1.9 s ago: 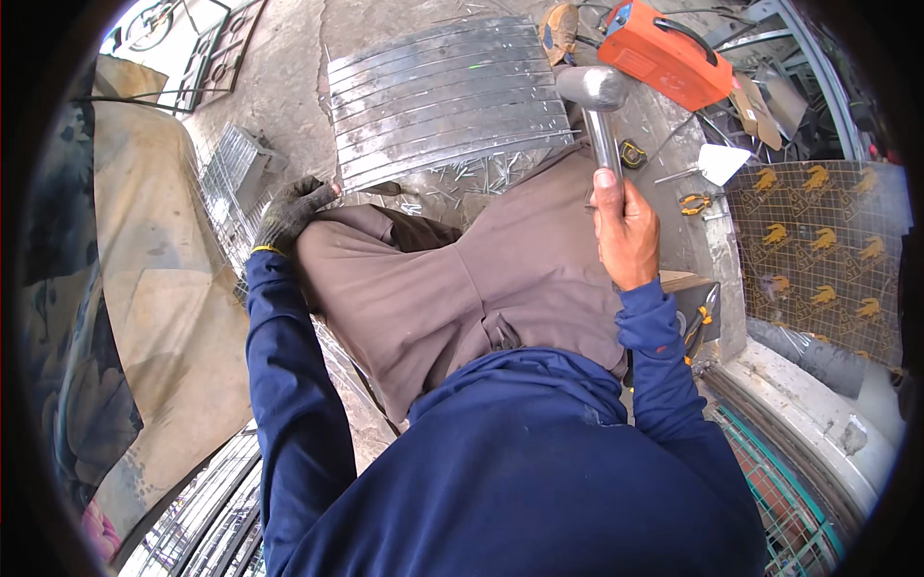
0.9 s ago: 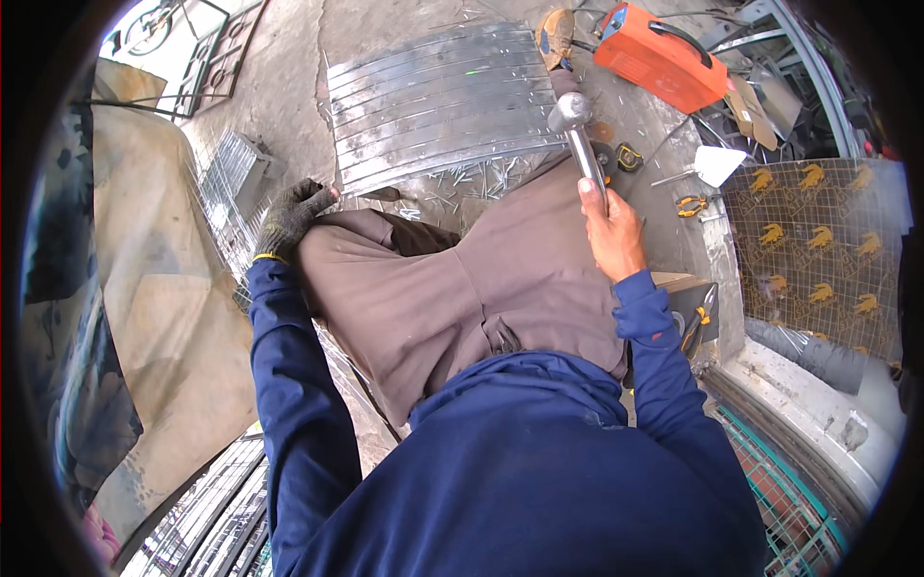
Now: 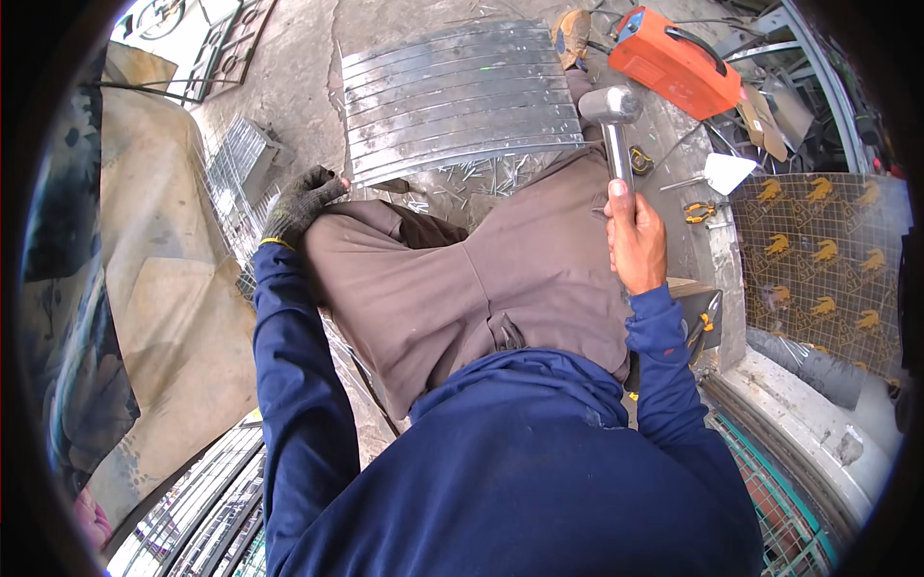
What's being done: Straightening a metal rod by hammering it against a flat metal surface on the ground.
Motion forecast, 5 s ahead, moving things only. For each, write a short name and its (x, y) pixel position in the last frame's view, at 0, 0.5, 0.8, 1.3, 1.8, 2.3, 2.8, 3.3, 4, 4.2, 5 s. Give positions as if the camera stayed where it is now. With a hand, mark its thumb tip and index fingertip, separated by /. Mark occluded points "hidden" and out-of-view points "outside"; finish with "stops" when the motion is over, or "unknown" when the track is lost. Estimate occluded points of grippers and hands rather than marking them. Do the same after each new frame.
steel hammer: (616, 150) (599, 169) (575, 167) (586, 154) (574, 164) (568, 157) (572, 158) (565, 154) (564, 157) (562, 163) (546, 171)
right hand: (614, 183)/(607, 218) (595, 197)/(598, 222) (580, 191)/(590, 224) (585, 187)/(593, 219) (577, 195)/(587, 229) (570, 193)/(579, 229) (565, 193)/(577, 225) (564, 188)/(578, 218) (560, 191)/(572, 222) (560, 195)/(568, 224) (551, 195)/(568, 220)

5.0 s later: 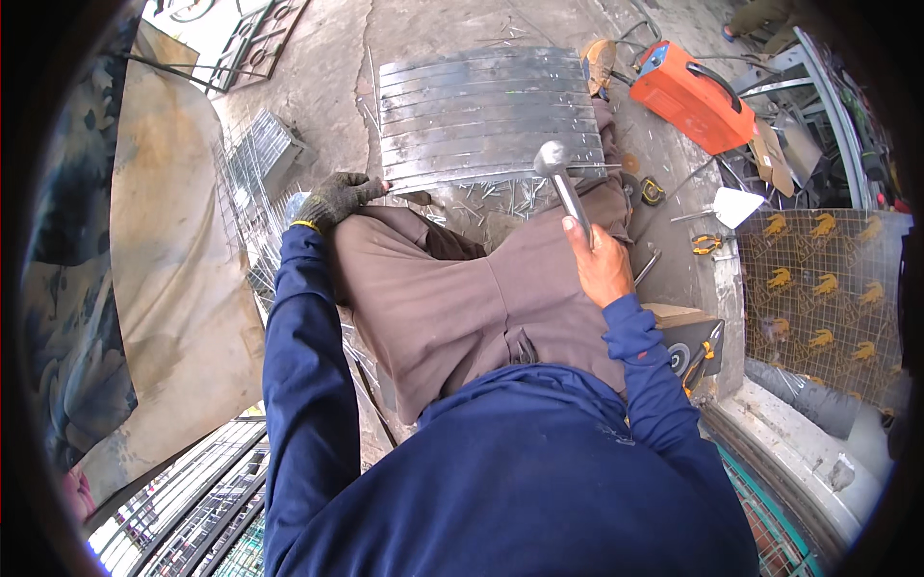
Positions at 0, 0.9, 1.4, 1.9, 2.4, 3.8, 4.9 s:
steel hammer: (567, 198) (562, 195) (571, 201) (586, 193) (577, 186) (535, 198) (558, 180)
right hand: (572, 221)/(585, 245) (566, 220)/(580, 249) (572, 227)/(579, 255) (582, 226)/(593, 257) (572, 216)/(583, 245) (537, 224)/(556, 248) (555, 217)/(569, 247)

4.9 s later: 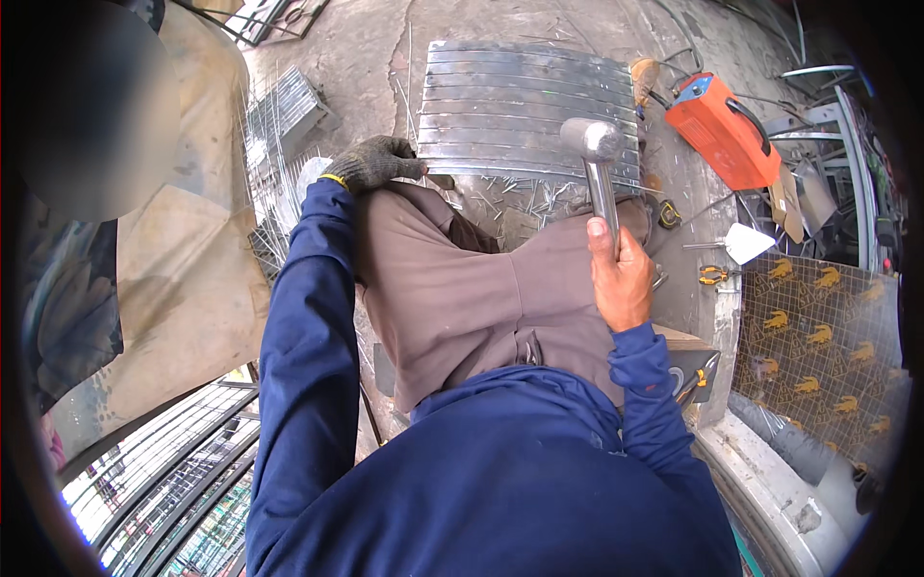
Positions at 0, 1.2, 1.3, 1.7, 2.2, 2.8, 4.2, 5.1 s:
steel hammer: (599, 189) (597, 196) (591, 197) (576, 196) (533, 191) (574, 179) (605, 192) (600, 191)
thin metal rod: (537, 169) (538, 168) (538, 168) (540, 169) (543, 168) (459, 96) (596, 115) (482, 52)
left hand: (424, 172)/(411, 172) (425, 171)/(416, 174) (425, 171)/(416, 174) (428, 170)/(420, 174) (428, 170)/(419, 173) (402, 143)/(399, 152) (566, 113)/(621, 126) (434, 148)/(442, 140)
right hand: (592, 225)/(596, 256) (589, 228)/(596, 256) (585, 228)/(594, 257) (576, 224)/(589, 252) (533, 216)/(556, 241) (571, 212)/(579, 238) (596, 217)/(590, 234) (592, 218)/(590, 240)

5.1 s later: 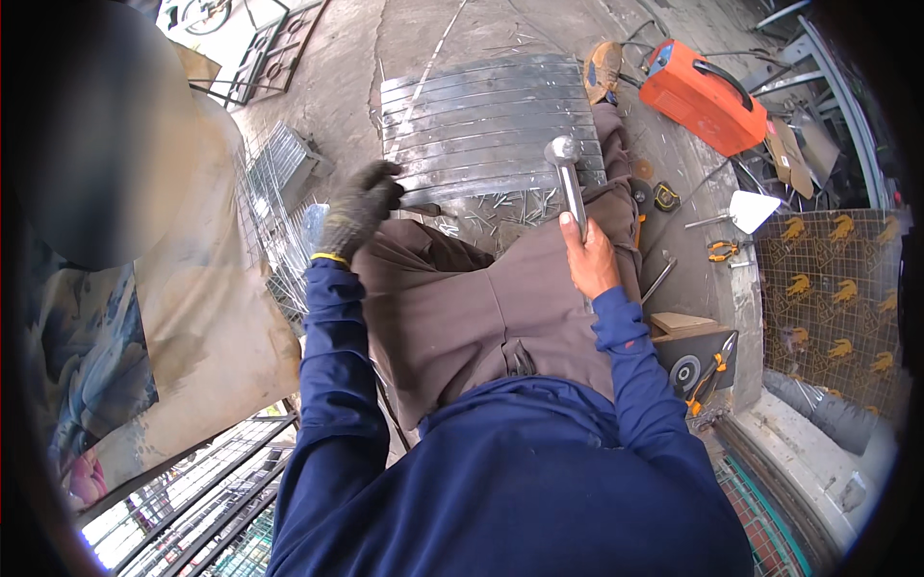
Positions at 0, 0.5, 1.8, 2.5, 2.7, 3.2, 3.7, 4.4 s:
steel hammer: (570, 189) (576, 200) (636, 230) (686, 168) (694, 187) (629, 200) (625, 195) (608, 188)
thin metal rod: (420, 84) (477, 168) (500, 182) stops
left hand: (397, 184)/(405, 174) (374, 199)/(364, 207) (385, 207)/(374, 214) (393, 202)/(376, 219) (393, 205)/(378, 220) (390, 205)/(376, 218) (390, 205)/(377, 217) (395, 202)/(382, 212)
right hand: (565, 218)/(572, 240) (568, 227)/(573, 251) (631, 246)/(616, 275) (675, 209)/(653, 237) (677, 223)/(653, 241) (623, 230)/(620, 256) (623, 224)/(622, 258) (603, 224)/(611, 253)

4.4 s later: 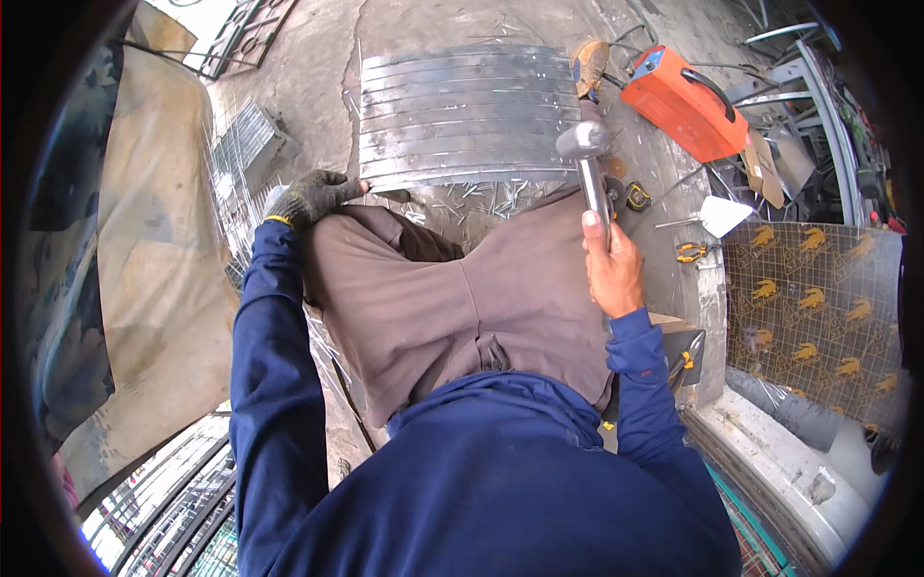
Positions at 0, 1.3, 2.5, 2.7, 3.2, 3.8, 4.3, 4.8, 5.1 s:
steel hammer: (592, 183) (530, 197) (570, 258) (572, 266) (598, 230) (579, 187) (555, 196) (554, 190) (558, 183)
left hand: (368, 184)/(352, 194) (378, 185)/(359, 193) (382, 181)/(356, 189) (379, 182)/(356, 191) (378, 181)/(348, 200) (382, 178)/(355, 192) stops
right hand: (586, 219)/(589, 247) (525, 223)/(541, 245) (568, 287)/(570, 314) (575, 291)/(571, 320) (595, 260)/(589, 289) (573, 221)/(585, 250) (558, 224)/(567, 254) stops

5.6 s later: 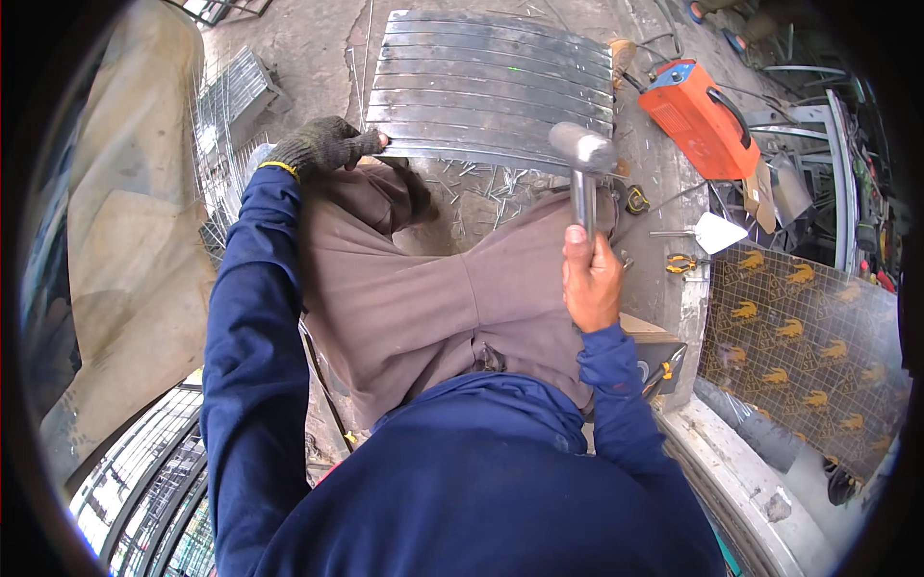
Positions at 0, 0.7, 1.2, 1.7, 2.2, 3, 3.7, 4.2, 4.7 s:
steel hammer: (583, 196) (620, 194) (595, 206) (613, 193) (564, 203) (586, 189) (557, 183) (554, 187) (624, 192)
left hand: (391, 141)/(343, 167) (385, 147)/(361, 149) stops
right hand: (569, 227)/(570, 257) (608, 228)/(591, 258) (582, 238)/(576, 272) (599, 230)/(591, 269) (562, 236)/(561, 261) (577, 226)/(579, 258) (553, 217)/(560, 246) (549, 216)/(559, 243) (601, 225)/(592, 248)

